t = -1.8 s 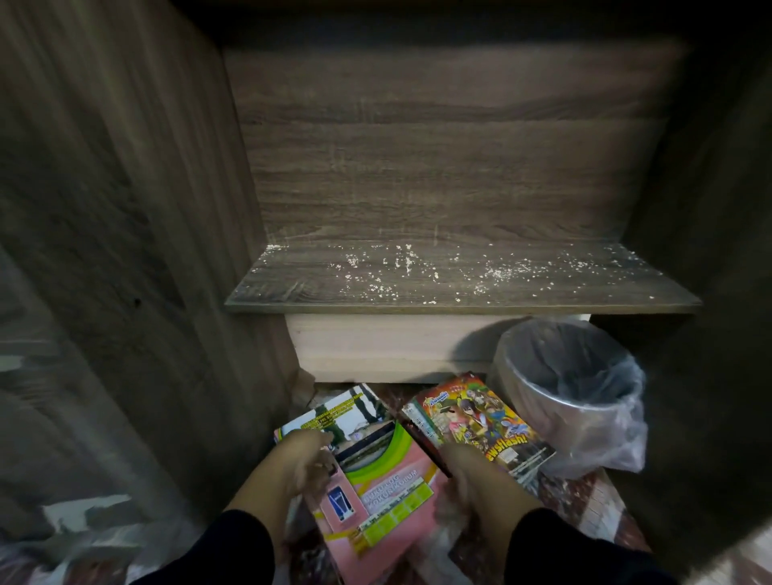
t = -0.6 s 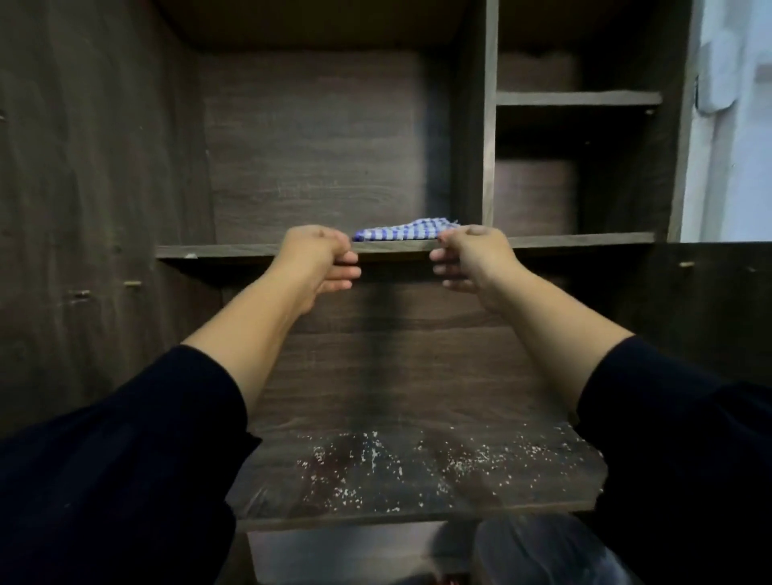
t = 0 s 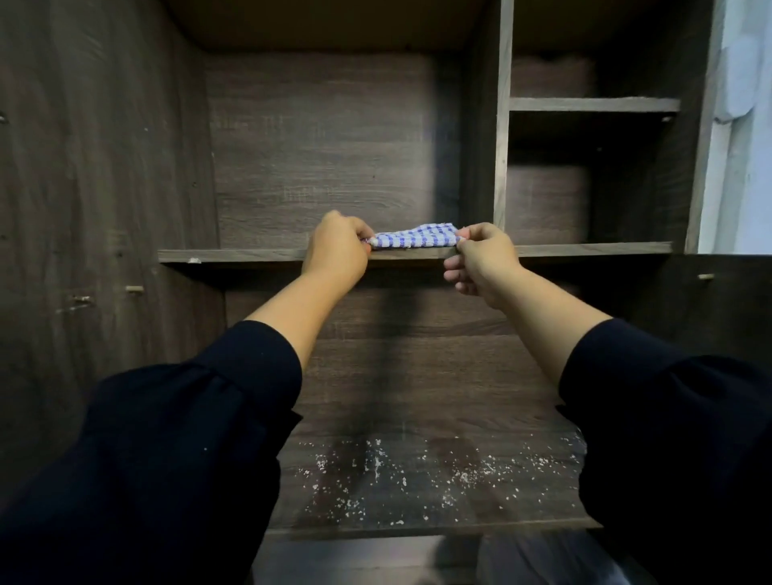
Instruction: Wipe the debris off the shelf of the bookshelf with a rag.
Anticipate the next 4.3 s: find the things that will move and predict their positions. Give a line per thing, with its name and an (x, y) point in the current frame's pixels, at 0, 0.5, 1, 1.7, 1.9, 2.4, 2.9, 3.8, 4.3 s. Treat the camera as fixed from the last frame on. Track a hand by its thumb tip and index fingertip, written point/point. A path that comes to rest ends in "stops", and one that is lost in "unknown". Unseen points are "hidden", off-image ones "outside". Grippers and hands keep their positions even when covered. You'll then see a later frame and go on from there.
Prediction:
blue and white checked rag: (414, 236) (394, 275) (298, 432) (355, 447) (374, 427) (266, 446) (351, 434) (327, 427) (263, 446)
left hand: (366, 239)/(373, 231) (381, 292)/(386, 254) (282, 424)/(292, 424) (365, 455)/(357, 447) (350, 420)/(368, 416) (298, 441)/(271, 459) (344, 441)/(349, 438) (326, 433)/(336, 417) (266, 453)/(253, 441)
right hand: (467, 240)/(457, 237) (454, 255)/(452, 248) (433, 423)/(427, 419) (466, 436)/(459, 431) (459, 434)/(453, 428) (464, 429)/(454, 424) (459, 447)/(454, 448) (450, 455)/(448, 462) (452, 455)/(451, 461)

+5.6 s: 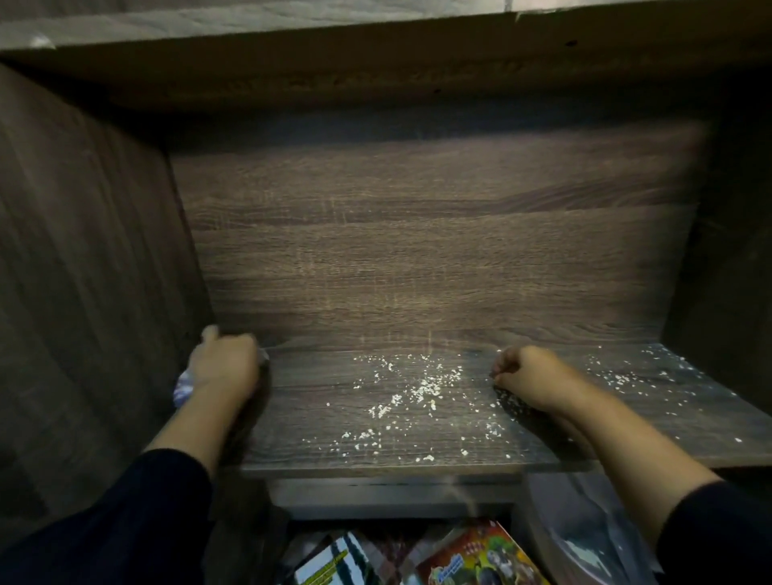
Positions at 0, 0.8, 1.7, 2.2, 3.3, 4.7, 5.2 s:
blue and white checked rag: (186, 386) (252, 383) (283, 380) (251, 374) (387, 310) (321, 399) (497, 360)
left hand: (258, 360)/(246, 348) (261, 364)/(240, 368) (288, 367)/(280, 360) (251, 380)/(264, 350) (393, 330)/(383, 307) (360, 397)/(310, 382) (513, 365)/(488, 356)
right hand: (496, 376)/(491, 376) (503, 390)/(496, 387) (516, 363)/(504, 356) (505, 363)/(496, 356) (575, 367)/(569, 362) (653, 379)/(643, 381) (654, 375)/(659, 381)

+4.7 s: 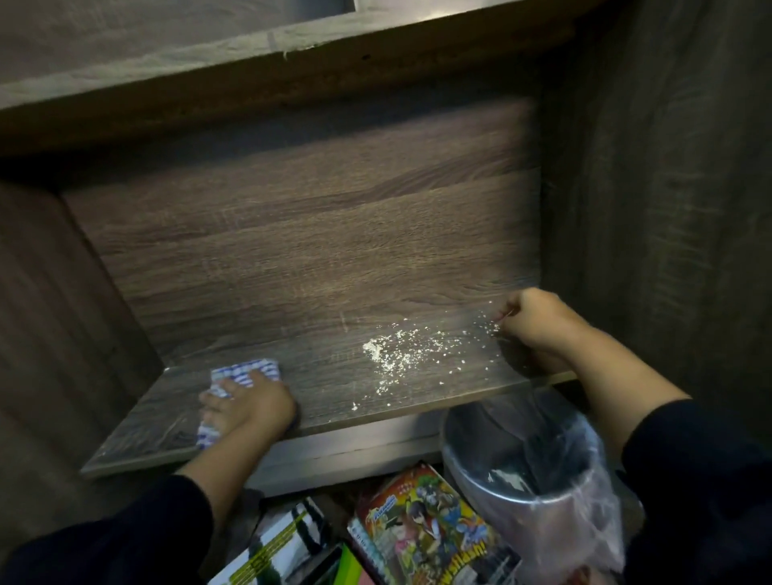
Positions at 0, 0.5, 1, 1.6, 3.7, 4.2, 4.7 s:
blue and white checked rag: (238, 386) (394, 328) (221, 380) (407, 309) (524, 302) (496, 295) (535, 311)
metal bin with plastic liner: (531, 482) (531, 482) (531, 482) (531, 482) hidden (508, 477) (509, 474)
left hand: (271, 379)/(228, 374) (405, 330)/(390, 326) (264, 376)/(250, 377) (392, 309)/(411, 290) (523, 289)/(532, 280) (492, 279)/(508, 273) (533, 300)/(549, 289)

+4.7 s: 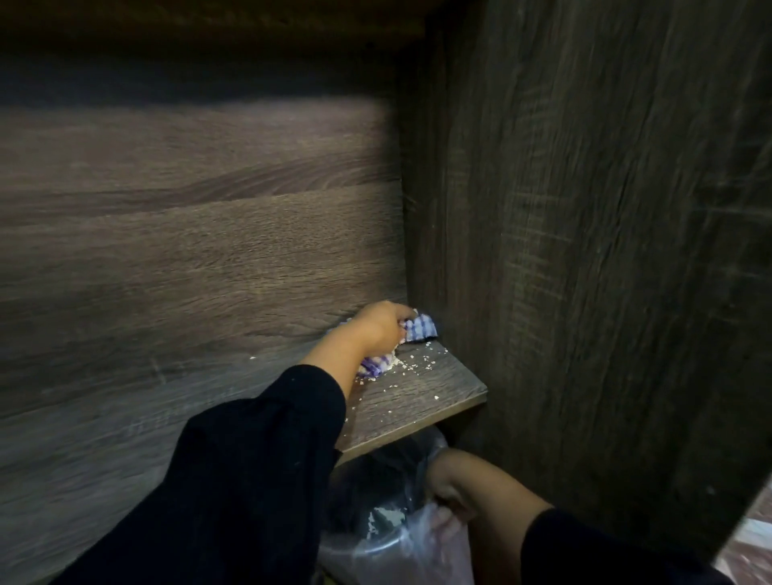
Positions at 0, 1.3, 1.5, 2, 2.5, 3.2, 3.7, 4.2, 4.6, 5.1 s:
blue and white checked rag: (404, 338) (232, 390) (223, 381) (360, 331) (370, 335) (369, 354) (369, 335) (417, 358) (426, 398) (406, 382)
metal bin with plastic liner: (388, 513) (399, 534) (401, 531) (415, 536) (428, 533) (412, 539) (430, 532) (423, 541) (414, 549) (423, 552)
left hand: (400, 326)/(417, 312) (229, 388)/(232, 369) (250, 384)/(235, 357) (339, 325)/(352, 316) (376, 343)/(374, 314) (357, 349)/(375, 328) (387, 333)/(382, 312) (415, 347)/(439, 337) (412, 395)/(448, 391) (412, 394)/(440, 372)
right hand: (430, 495)/(432, 490) (444, 466)/(443, 496) (460, 461)/(457, 487) (457, 461)/(459, 493) (459, 465)/(460, 497) (477, 459)/(465, 474) (469, 462)/(465, 475) (466, 458)/(464, 490) (474, 462)/(467, 495) (471, 461)/(469, 509)

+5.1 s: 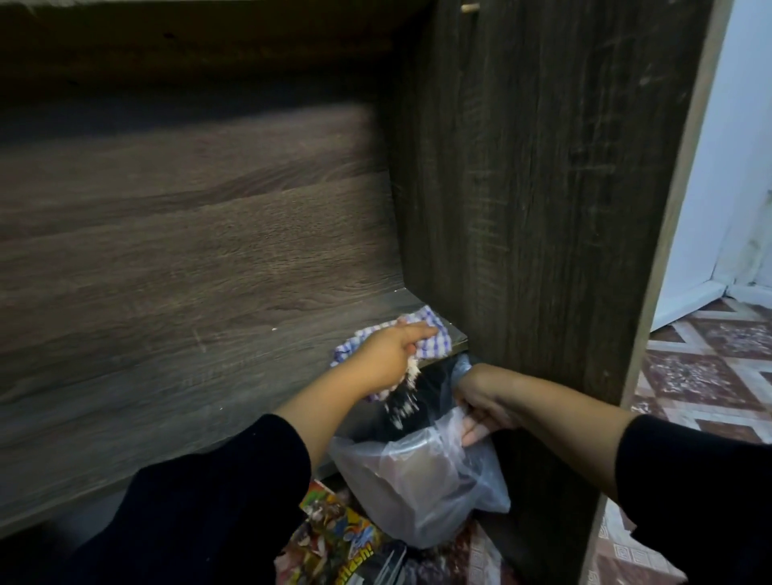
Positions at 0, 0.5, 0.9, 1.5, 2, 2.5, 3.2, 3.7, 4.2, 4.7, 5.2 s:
blue and white checked rag: (401, 338) (369, 319) (241, 352) (415, 320) (340, 338) (386, 324) (387, 341) (377, 345) (398, 313) (408, 314) (406, 307)
left hand: (406, 345)/(429, 329) (357, 304)/(381, 286) (261, 346)/(255, 332) (396, 300)/(415, 318) (370, 337)/(357, 317) (364, 327)/(383, 310) (405, 353)/(420, 325) (369, 302)/(361, 292) (402, 321)/(394, 306) (399, 322)/(396, 312) (396, 324)/(399, 331)
right hand: (455, 395)/(452, 428) (459, 400)/(452, 421) (451, 399)/(450, 427) (455, 403)/(450, 424) (458, 398)/(454, 420) (458, 405)/(451, 425) (455, 403)/(448, 429) (454, 407)/(444, 430) (445, 396)/(436, 420) (435, 414)/(429, 430) (446, 435)/(431, 458)

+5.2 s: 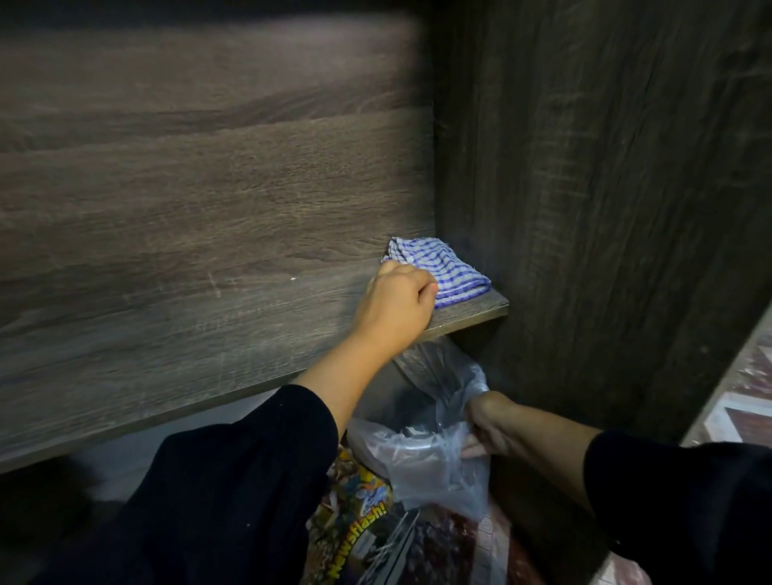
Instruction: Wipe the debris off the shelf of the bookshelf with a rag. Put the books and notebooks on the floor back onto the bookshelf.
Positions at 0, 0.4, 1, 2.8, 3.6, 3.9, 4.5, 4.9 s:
metal bin with plastic liner: (422, 432) (419, 432) (411, 435) (411, 419) stops
left hand: (429, 281)/(431, 289) (426, 286)/(433, 290) (342, 319)/(355, 310) outside outside outside outside outside
right hand: (469, 403)/(453, 425) (476, 409)/(458, 432) (427, 425)/(442, 446) (221, 568)/(230, 567) (208, 584)/(230, 506) (195, 505)/(198, 472) (210, 514)/(205, 498) (204, 535)/(196, 520)

